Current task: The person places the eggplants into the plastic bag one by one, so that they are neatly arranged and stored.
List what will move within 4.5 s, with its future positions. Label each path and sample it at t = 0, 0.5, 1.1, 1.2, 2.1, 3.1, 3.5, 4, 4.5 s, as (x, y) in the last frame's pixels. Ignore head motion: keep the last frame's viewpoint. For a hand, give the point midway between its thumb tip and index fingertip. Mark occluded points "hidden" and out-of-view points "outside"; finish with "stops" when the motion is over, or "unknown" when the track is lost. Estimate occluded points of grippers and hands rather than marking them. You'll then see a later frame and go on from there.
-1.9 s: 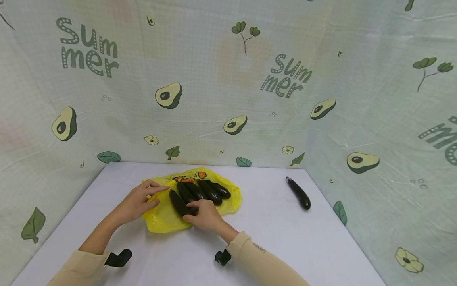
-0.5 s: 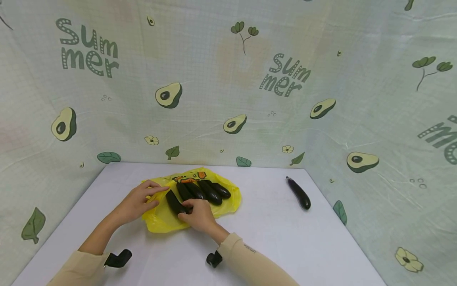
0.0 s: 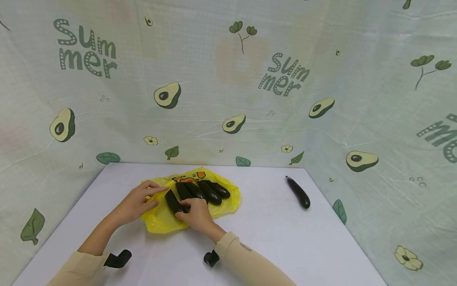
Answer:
dark purple eggplant: (299, 192) (299, 192) (299, 192) (299, 192) (299, 192) (300, 192) (299, 191) (299, 192) (287, 190)
right hand: (177, 211) (175, 209) (179, 210) (183, 209) (279, 192) (306, 198) (306, 199) (308, 199) (295, 199)

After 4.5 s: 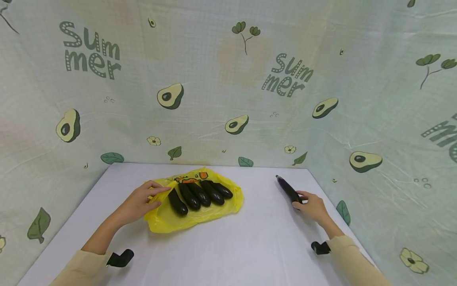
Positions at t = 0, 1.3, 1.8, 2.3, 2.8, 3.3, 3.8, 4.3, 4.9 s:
dark purple eggplant: (290, 191) (235, 196) (214, 200) (196, 201) (187, 204) (180, 207) (177, 211) (174, 211) (171, 213)
right hand: (298, 200) (243, 206) (221, 211) (202, 213) (192, 215) (184, 217) (180, 220) stops

